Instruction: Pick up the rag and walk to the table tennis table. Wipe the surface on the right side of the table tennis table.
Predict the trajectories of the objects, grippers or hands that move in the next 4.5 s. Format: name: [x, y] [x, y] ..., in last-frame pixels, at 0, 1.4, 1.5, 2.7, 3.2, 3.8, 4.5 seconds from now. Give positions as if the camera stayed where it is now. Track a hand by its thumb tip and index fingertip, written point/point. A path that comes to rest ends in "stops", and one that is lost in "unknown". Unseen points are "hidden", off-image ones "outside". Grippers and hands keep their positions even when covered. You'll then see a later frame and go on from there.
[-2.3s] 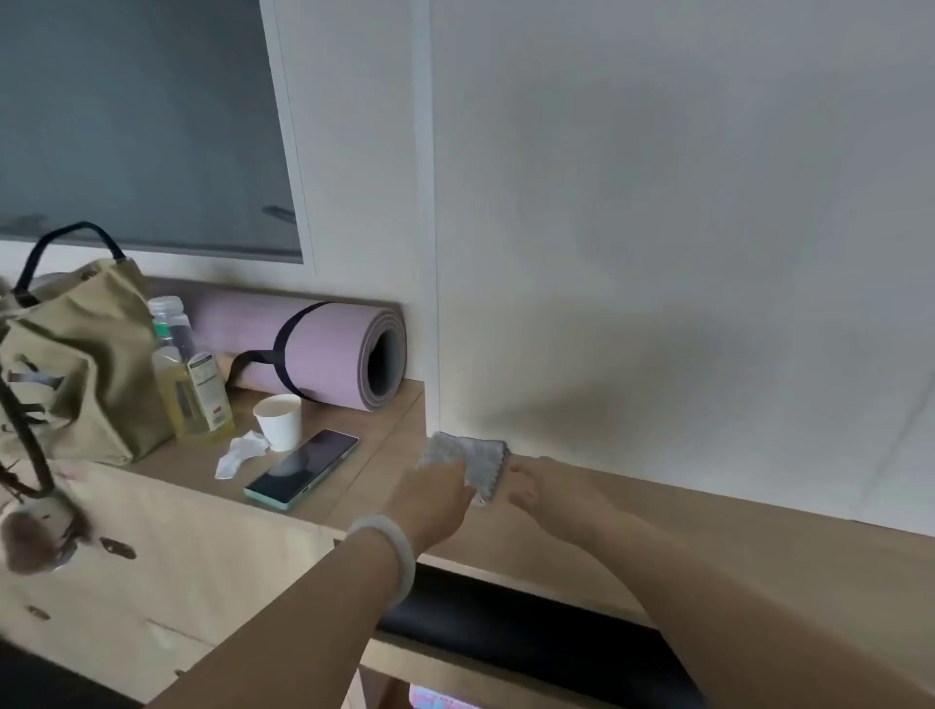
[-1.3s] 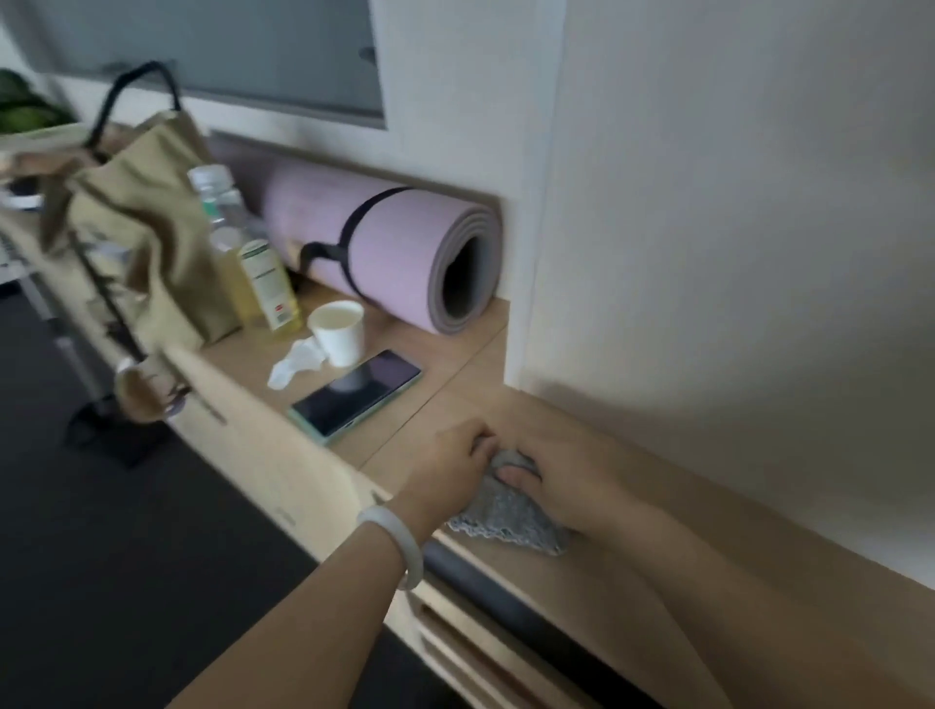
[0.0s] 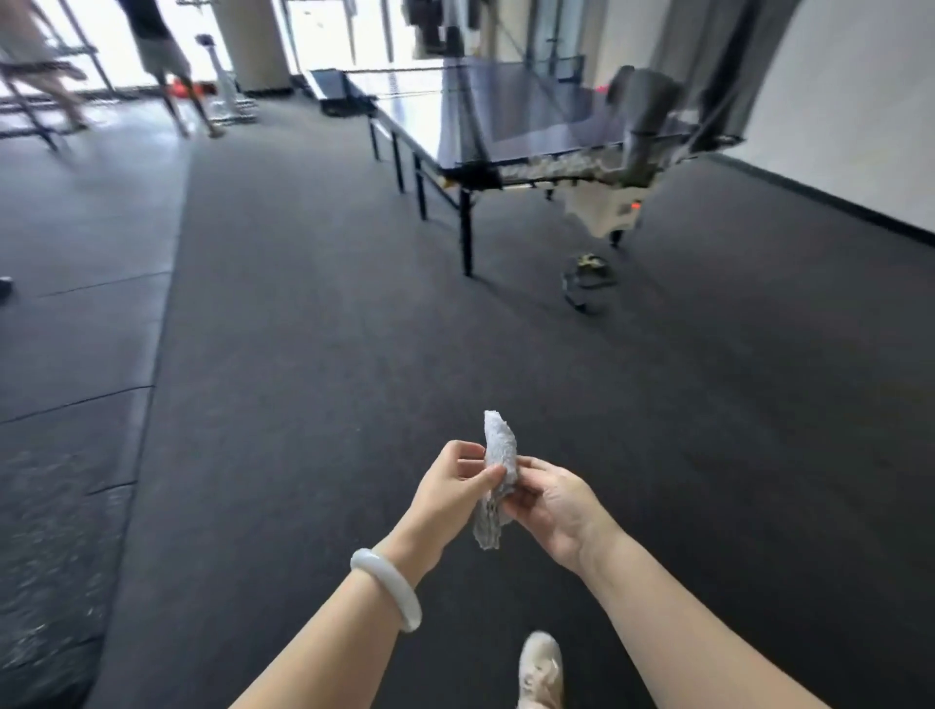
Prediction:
gray rag: [495, 479] [341, 189] [348, 178] [444, 147] [452, 156] [459, 160] [452, 153]
left hand: [501, 469]/[490, 459] [340, 179]/[343, 187] [348, 174]/[350, 177] [433, 140]/[434, 142] [451, 144]/[460, 143] [468, 146]/[479, 148] [468, 143]/[479, 146]
right hand: [509, 476]/[490, 469] [347, 186]/[344, 185] [357, 180]/[355, 175] [462, 147]/[469, 148] [458, 149]/[470, 161] [472, 158]/[482, 164] [457, 155]/[471, 155]

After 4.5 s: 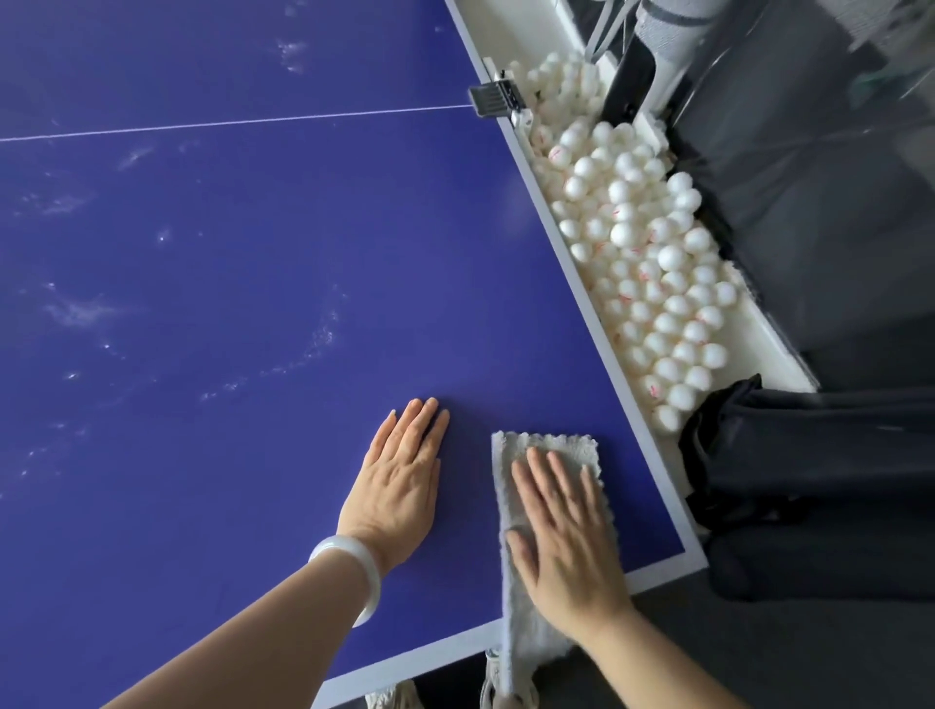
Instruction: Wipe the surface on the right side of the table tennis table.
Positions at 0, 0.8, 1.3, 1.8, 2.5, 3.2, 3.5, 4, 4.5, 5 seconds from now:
gray rag: [549, 553] [541, 343] [510, 331] [516, 335] [497, 235] [500, 262] [485, 252] [503, 276] [494, 315] [442, 309]
left hand: [428, 456]/[436, 413] [448, 348]/[440, 317] [445, 348]/[438, 317] [445, 349]/[439, 318] [438, 266]/[427, 245] [437, 272]/[426, 239] [432, 270]/[426, 240] [427, 274]/[424, 238] [344, 393]/[309, 365] [326, 397]/[291, 377]
right hand: [510, 522]/[524, 462] [521, 303]/[528, 264] [477, 305]/[475, 263] [487, 296]/[496, 262] [467, 203]/[472, 180] [458, 250]/[445, 216] [451, 219]/[462, 190] [473, 241]/[489, 209] [467, 275]/[470, 243] [406, 274]/[419, 238]

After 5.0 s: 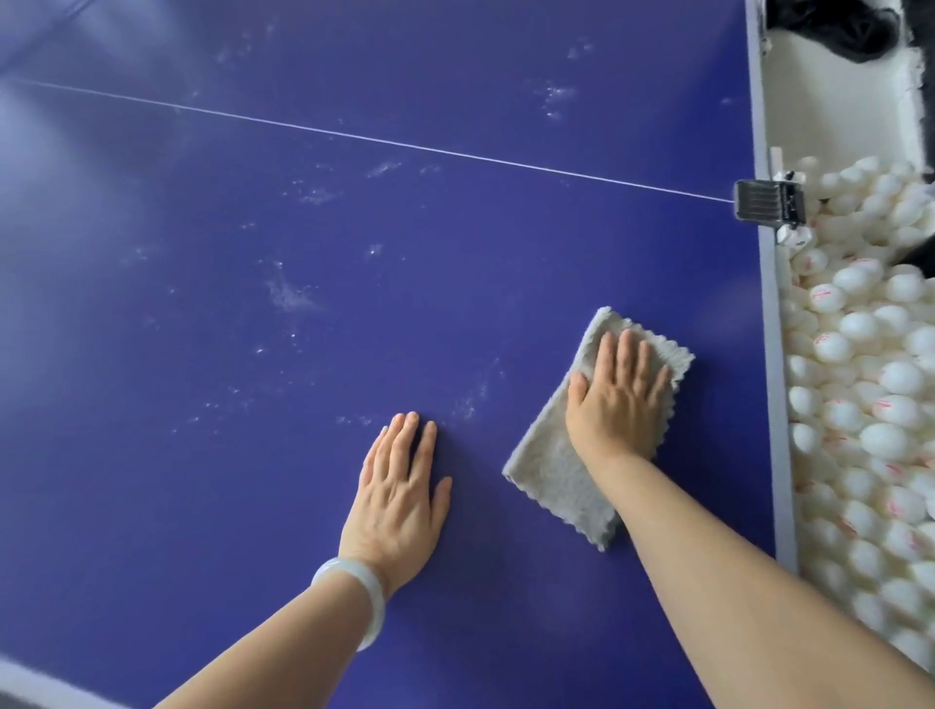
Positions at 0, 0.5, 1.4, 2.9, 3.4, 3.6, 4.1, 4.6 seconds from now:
gray rag: [599, 427] [535, 420] [653, 514] outside outside outside [380, 630] [392, 472]
left hand: [441, 476]/[421, 432] [437, 477]/[423, 432] [439, 475]/[425, 426] [378, 568]/[393, 512] [418, 610]/[443, 550] [406, 571]/[439, 537] [406, 580]/[420, 514] [405, 430]/[395, 375]
right hand: [577, 374]/[608, 338] [498, 376]/[516, 331] [635, 453]/[675, 422] [590, 672]/[611, 606] outside/[717, 666] [478, 644]/[526, 581] [511, 493]/[540, 449] [519, 451]/[555, 421]

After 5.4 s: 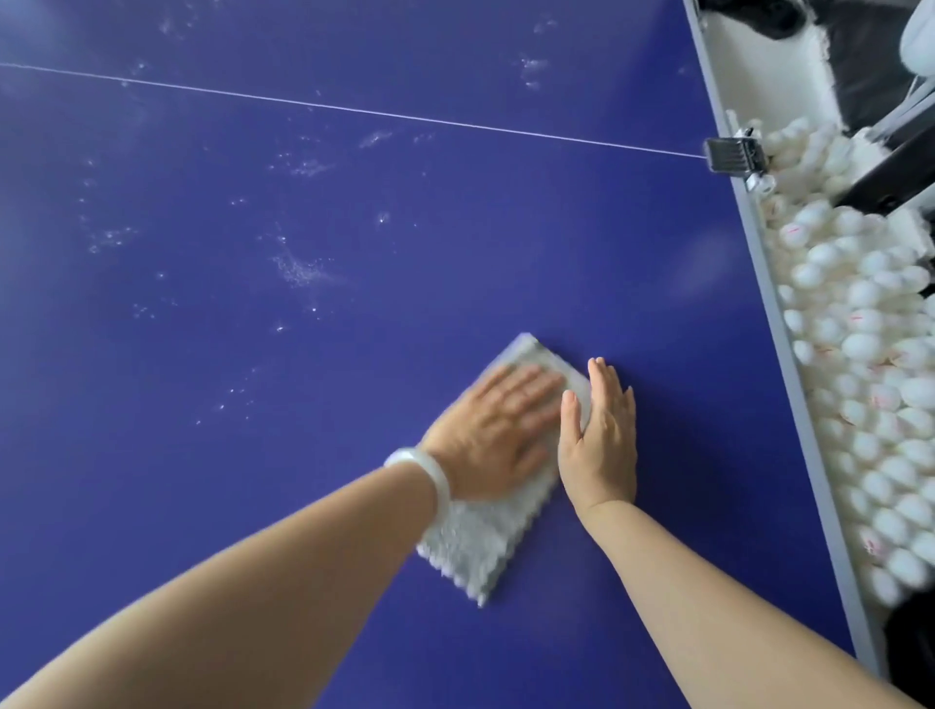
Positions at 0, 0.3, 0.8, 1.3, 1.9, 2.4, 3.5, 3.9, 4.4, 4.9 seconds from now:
gray rag: [501, 468] [512, 442] [505, 383] [618, 334] [602, 332] [460, 260] [528, 251] [425, 258] [396, 230] [425, 203]
left hand: [542, 438]/[556, 389] [542, 408]/[547, 359] [528, 347]/[518, 299] [644, 306]/[649, 268] [634, 308]/[646, 275] [482, 227]/[472, 192] [549, 223]/[550, 188] [447, 225]/[437, 189] [415, 202]/[420, 166] [448, 179]/[462, 152]
right hand: [574, 390]/[599, 363] [563, 387]/[589, 364] [658, 308]/[682, 283] [659, 276]/[689, 262] [654, 274]/[688, 264] [633, 276]/[653, 259] [591, 214]/[611, 198] [571, 226]/[594, 201] [495, 212]/[525, 195] [496, 202]/[524, 193]

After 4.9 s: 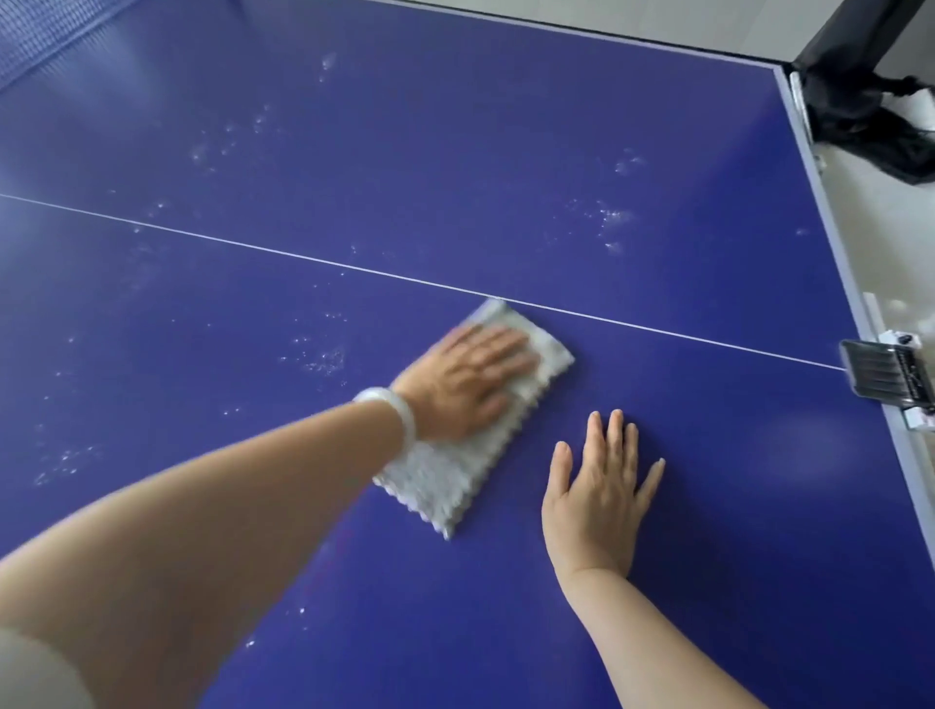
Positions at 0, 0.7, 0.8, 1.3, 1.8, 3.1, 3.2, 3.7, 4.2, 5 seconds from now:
gray rag: [470, 414] [394, 455] [464, 549] [402, 643] [299, 550] outside outside outside outside outside
left hand: [503, 388]/[523, 348] [413, 410]/[400, 356] [488, 501]/[481, 433] [436, 589]/[438, 511] [321, 505]/[321, 440] outside outside/[316, 678] outside outside outside
right hand: [566, 446]/[601, 415] [560, 445]/[599, 418] [560, 445]/[599, 417] [526, 504]/[561, 456] [500, 675]/[536, 598] [520, 668]/[539, 600] [511, 676]/[540, 605] outside outside outside

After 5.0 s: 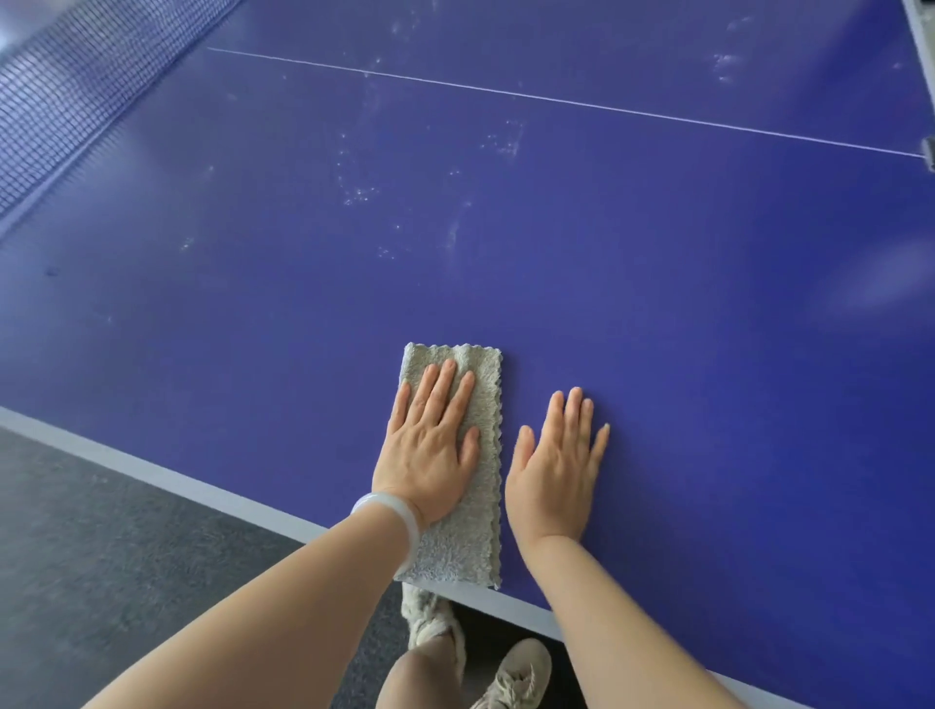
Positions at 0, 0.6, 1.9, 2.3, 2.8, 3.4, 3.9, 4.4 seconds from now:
gray rag: [449, 465] [305, 419] [347, 346] [347, 345] [451, 324] [470, 278] [381, 281] [414, 263]
left hand: [471, 427]/[464, 375] [320, 381]/[309, 337] [372, 316]/[383, 275] [372, 318]/[381, 274] [482, 305]/[504, 267] [493, 254]/[509, 220] [399, 231]/[405, 195] [388, 174]/[395, 140]
right hand: [527, 429]/[566, 395] [518, 428]/[551, 396] [529, 426]/[554, 399] [522, 292]/[551, 268] [533, 252]/[567, 238] [532, 248]/[567, 238] [530, 255]/[564, 239] [418, 236]/[449, 221]

